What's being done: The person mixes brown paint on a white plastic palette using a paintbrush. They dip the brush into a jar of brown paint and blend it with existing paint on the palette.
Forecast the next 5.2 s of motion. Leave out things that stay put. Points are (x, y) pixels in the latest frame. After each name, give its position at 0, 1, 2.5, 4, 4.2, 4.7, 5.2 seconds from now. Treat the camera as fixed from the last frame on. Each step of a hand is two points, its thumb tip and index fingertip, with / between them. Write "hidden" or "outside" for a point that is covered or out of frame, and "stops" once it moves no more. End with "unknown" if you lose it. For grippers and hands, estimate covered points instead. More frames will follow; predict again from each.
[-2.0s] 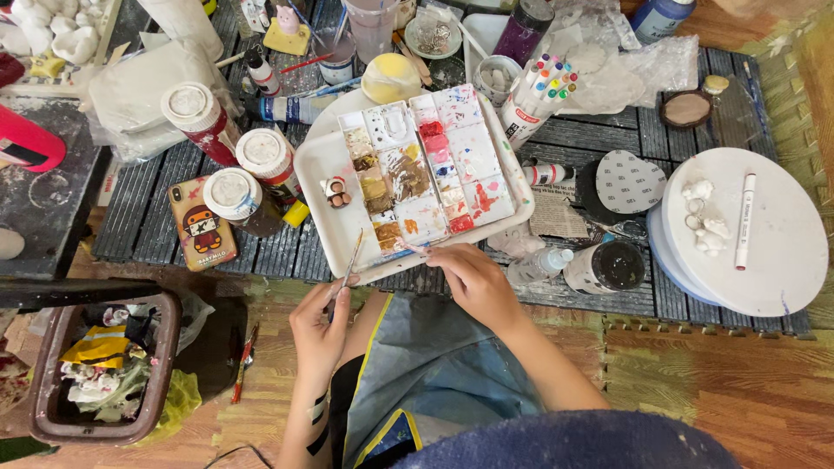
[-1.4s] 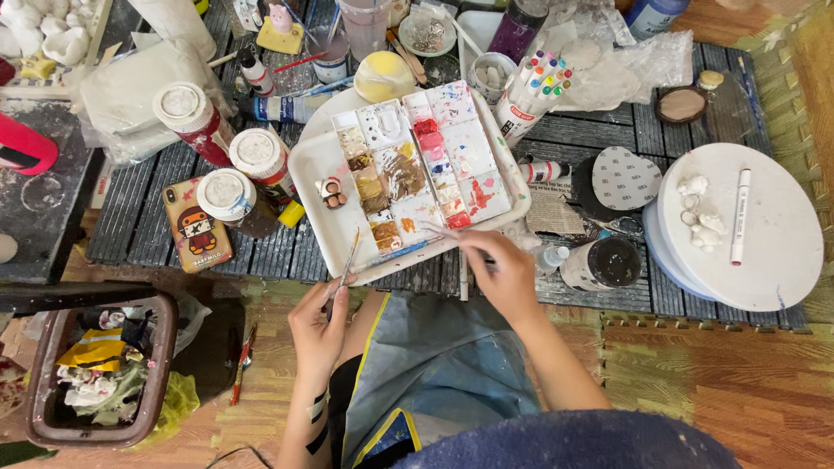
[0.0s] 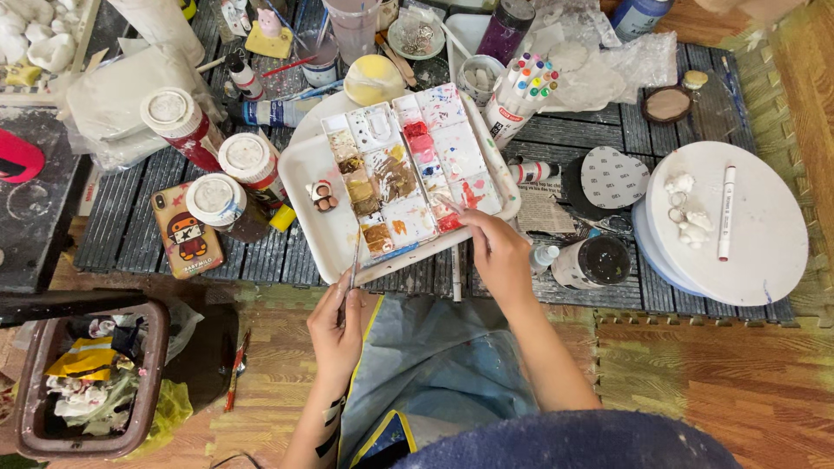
blue-handled paintbrush: (349, 281) (347, 277) (346, 276) (338, 275) (338, 276) (337, 277) (367, 285)
thin pale pink paintbrush: (461, 212) (468, 210) (475, 213) (412, 251) (417, 252) (461, 250) (442, 267)
left hand: (355, 291)/(353, 267) (350, 291)/(347, 267) (349, 289)/(346, 267) (341, 290)/(340, 266) (341, 290)/(340, 266) (340, 295)/(333, 270) (382, 296)/(386, 283)
right hand: (472, 224)/(466, 215) (485, 215)/(483, 209) (484, 214)/(483, 203) (434, 260)/(428, 253) (439, 263)/(430, 257) (466, 256)/(465, 249) (467, 277)/(464, 266)

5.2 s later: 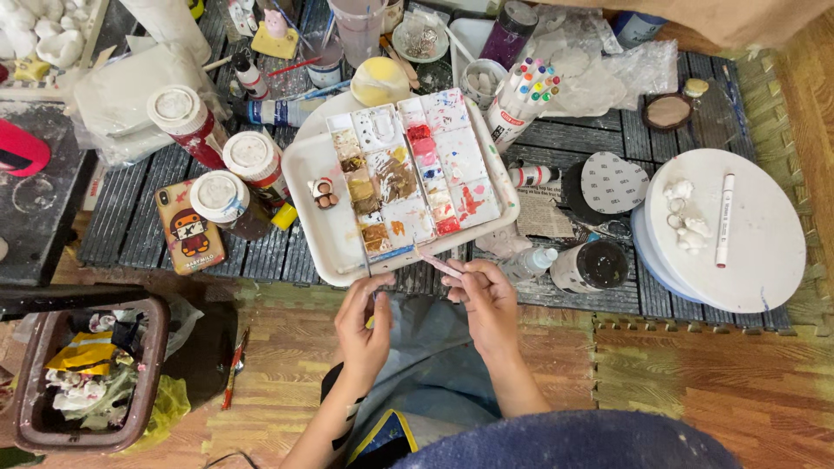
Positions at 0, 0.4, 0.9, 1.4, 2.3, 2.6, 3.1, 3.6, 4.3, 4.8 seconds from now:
blue-handled paintbrush: (370, 283) (412, 264) (407, 246) (396, 265) (449, 236) (538, 264) (442, 309) (445, 301) (453, 290) (450, 299)
thin pale pink paintbrush: (444, 267) (418, 252) (411, 261) (389, 269) (377, 279) (372, 274) (383, 273) (384, 274) (383, 276) (372, 285)
left hand: (384, 294)/(388, 281) (427, 276)/(424, 260) (416, 274)/(423, 260) (403, 300)/(404, 279) (399, 309)/(408, 288) (376, 308)/(394, 295) (382, 292)/(363, 255) (383, 292)/(364, 256) (384, 294)/(364, 257) (377, 289)/(363, 262)
right hand: (469, 278)/(466, 267) (434, 284)/(432, 266) (432, 284)/(426, 272) (424, 286)/(399, 266) (447, 254)/(439, 242) (514, 235)/(528, 234) (430, 302)/(440, 301) (429, 293)/(437, 289) (440, 283)/(450, 278) (441, 294)/(448, 297)

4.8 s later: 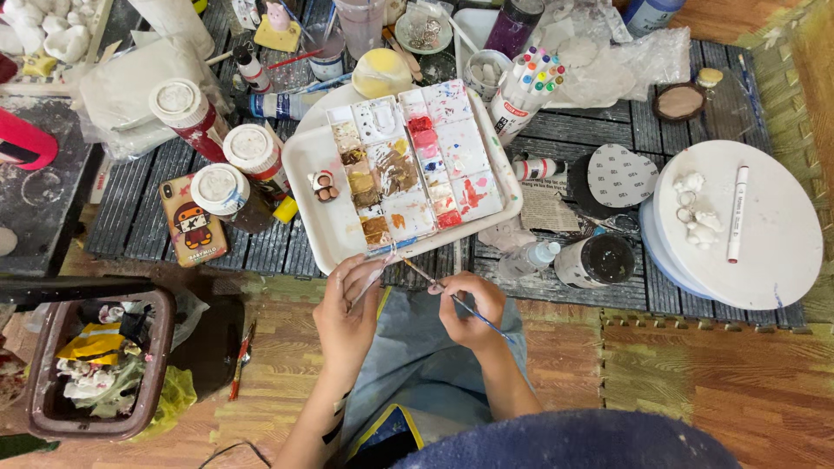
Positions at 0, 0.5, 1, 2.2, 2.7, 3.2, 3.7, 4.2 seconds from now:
blue-handled paintbrush: (451, 294) (449, 291) (451, 260) (439, 234) (431, 233) (437, 233) (424, 227) (426, 228)
thin pale pink paintbrush: (371, 280) (373, 282) (327, 271) (330, 249) stops
left hand: (377, 284)/(362, 256) (382, 283)/(365, 254) (329, 275)/(311, 250) (297, 263)/(292, 245) (338, 261)/(316, 243) stops
right hand: (442, 288)/(449, 292) (437, 284)/(443, 281) (431, 256)/(434, 251) (418, 231)/(418, 230) (410, 233)/(408, 229) (415, 233)/(414, 232) (406, 227)/(405, 226) (405, 228)/(401, 231)

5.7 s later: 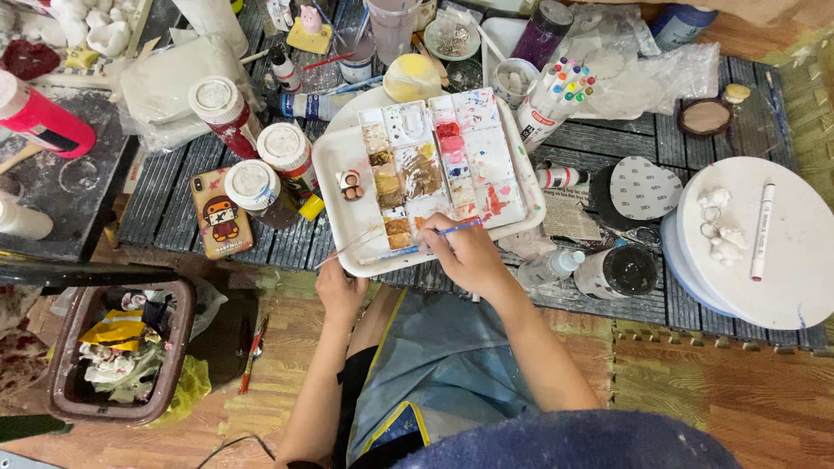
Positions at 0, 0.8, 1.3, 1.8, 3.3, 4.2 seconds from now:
blue-handled paintbrush: (448, 231) (444, 221) (436, 226) (454, 217) (446, 221) (462, 269)
right hand: (429, 232)/(425, 236) (422, 227)/(420, 233) (415, 231)/(412, 238) (434, 222)/(430, 226) (422, 223)/(419, 227) (451, 263)/(446, 259)

